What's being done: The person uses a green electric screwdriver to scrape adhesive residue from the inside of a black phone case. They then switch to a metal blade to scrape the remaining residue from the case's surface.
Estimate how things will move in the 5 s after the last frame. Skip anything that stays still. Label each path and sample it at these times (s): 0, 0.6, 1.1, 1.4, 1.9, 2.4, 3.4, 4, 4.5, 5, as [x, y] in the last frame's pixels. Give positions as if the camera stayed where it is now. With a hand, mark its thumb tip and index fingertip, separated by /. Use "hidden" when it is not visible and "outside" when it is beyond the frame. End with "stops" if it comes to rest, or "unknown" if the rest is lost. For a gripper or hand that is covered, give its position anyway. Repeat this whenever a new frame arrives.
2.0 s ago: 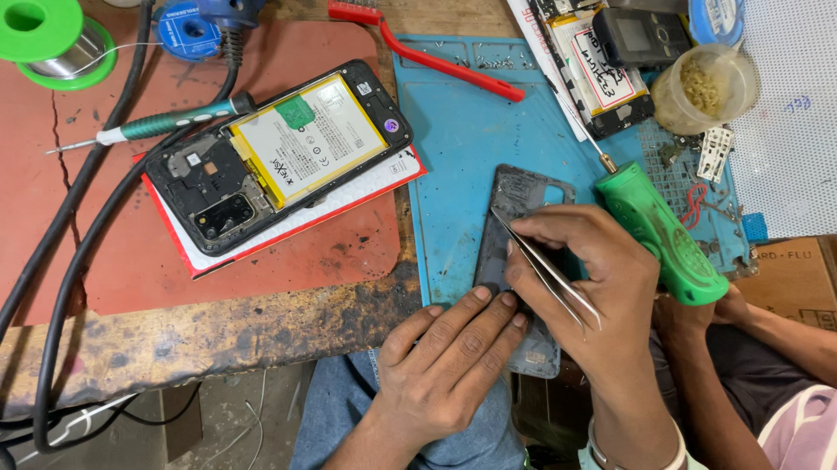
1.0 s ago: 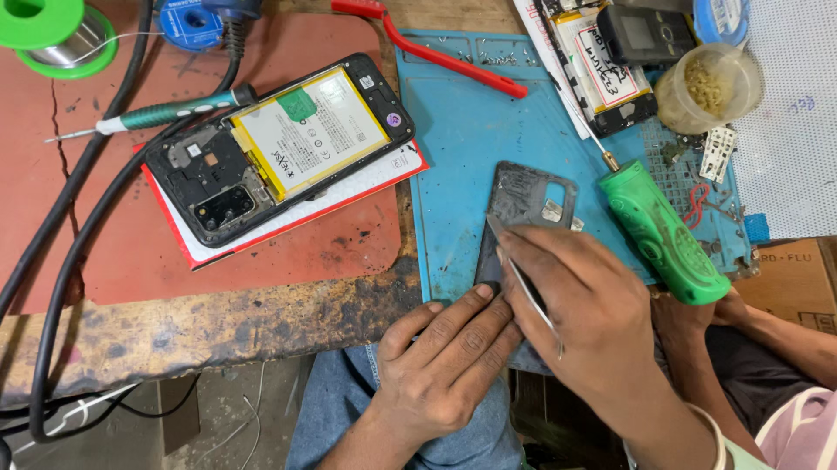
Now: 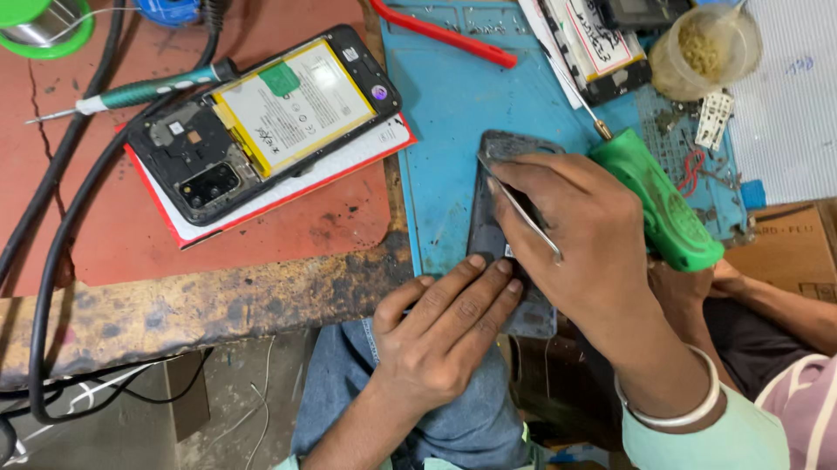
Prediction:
curved metal tweezers: [521, 211] [520, 212] [525, 237] [516, 238] [527, 222] [534, 228] [554, 210] [545, 149] [544, 220] [527, 181]
left hand: [497, 311]/[510, 288] [499, 314]/[514, 287] [503, 305]/[514, 282] [499, 304]/[510, 278] [503, 307]/[516, 281] [503, 301]/[520, 279] [507, 295]/[523, 274] [499, 302]/[516, 277] [505, 299]/[520, 276] [496, 305]/[514, 280]
right hand: [499, 218]/[499, 185] [513, 225]/[511, 192] [502, 207]/[500, 171] [483, 202]/[482, 164] [506, 217]/[503, 186] [505, 213]/[501, 181] [493, 183]/[493, 160] [494, 169]/[498, 148] [485, 172]/[488, 153] [500, 194]/[494, 169]

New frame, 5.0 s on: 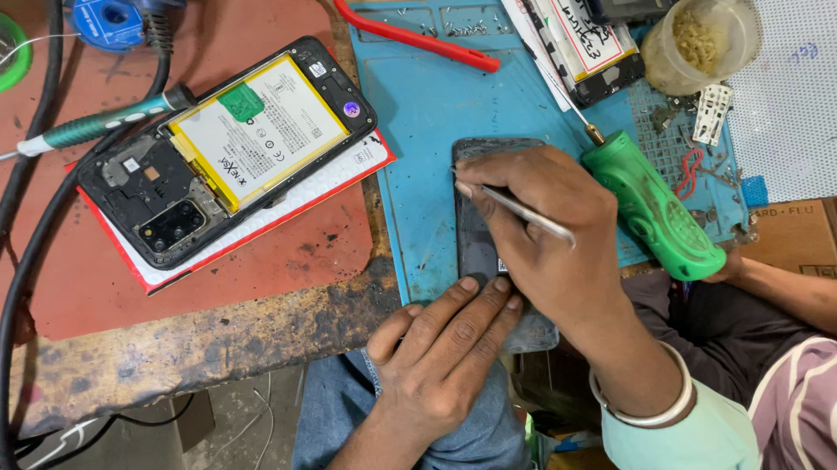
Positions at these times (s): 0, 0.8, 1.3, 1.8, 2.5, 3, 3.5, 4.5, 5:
black phone back cover: [506, 244] [500, 257] [501, 256] [504, 250] [499, 252] [501, 265] [500, 252] [502, 337] [482, 395]
curved metal tweezers: [515, 206] [518, 277] [521, 247] [519, 179] [508, 186] [515, 278] [498, 176] [704, 396] [593, 410]
left hand: [491, 334]/[509, 306] [492, 336]/[508, 308] [493, 336]/[506, 309] [495, 336]/[509, 312] [498, 342]/[510, 312] [499, 341]/[511, 314] [499, 343]/[511, 311] [482, 409]/[488, 392] [393, 454]/[408, 370]
right hand: [488, 219]/[480, 196] [481, 251]/[463, 221] [481, 212]/[475, 195] [491, 210]/[487, 192] [478, 212]/[474, 195] [464, 215]/[452, 195] [472, 186]/[465, 171] [691, 372]/[668, 324] [523, 386]/[525, 353]

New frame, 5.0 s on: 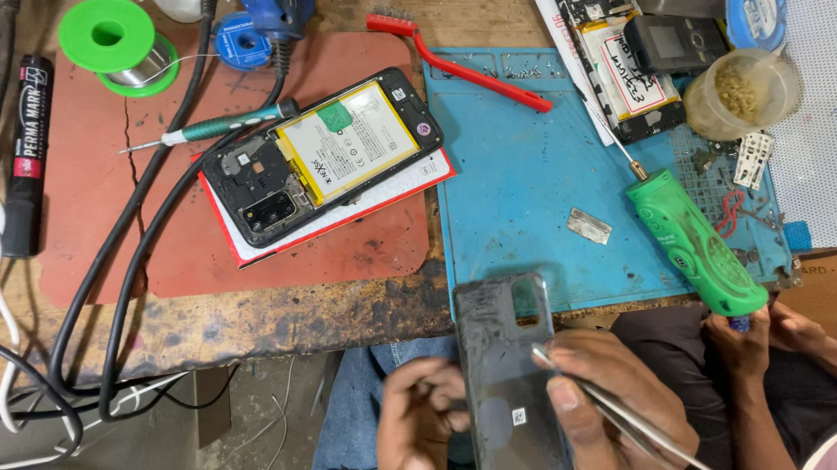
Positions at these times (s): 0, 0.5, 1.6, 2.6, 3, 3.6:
black phone back cover: [514, 388] [486, 392] [511, 394] [469, 422] [405, 449] [353, 461]
curved metal tweezers: [621, 410] [631, 341] [574, 288] [581, 254] [603, 277] [603, 277]
green electric screwdriver: [694, 242] [694, 242] [694, 242] [694, 242] [681, 236] [690, 452]
left hand: [426, 434]/[444, 361] [461, 344]/[524, 342] [480, 355]/[498, 366] [444, 388]/[476, 332] [330, 411]/[450, 359] [270, 423]/[383, 321]
right hand: [554, 380]/[558, 352] [561, 307]/[580, 297] [520, 288]/[542, 281] [588, 233]/[623, 228] [643, 240]/[701, 206] outside/[688, 457]

